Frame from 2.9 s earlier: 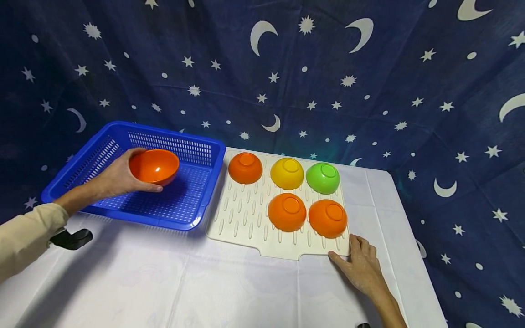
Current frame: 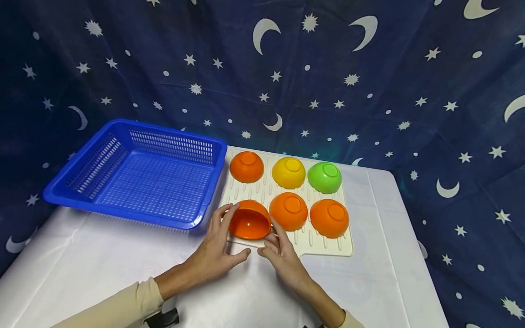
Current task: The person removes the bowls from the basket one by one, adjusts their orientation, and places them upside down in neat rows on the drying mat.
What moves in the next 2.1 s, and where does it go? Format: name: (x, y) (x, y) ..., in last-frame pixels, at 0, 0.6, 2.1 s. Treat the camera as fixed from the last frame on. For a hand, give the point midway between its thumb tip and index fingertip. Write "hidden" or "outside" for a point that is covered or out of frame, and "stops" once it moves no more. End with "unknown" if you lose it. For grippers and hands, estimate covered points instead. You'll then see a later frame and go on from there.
orange plastic bowl: (249, 220) (247, 205) (241, 207)
left hand: (246, 230) (243, 220) (232, 226)
right hand: (266, 233) (257, 223) (251, 228)

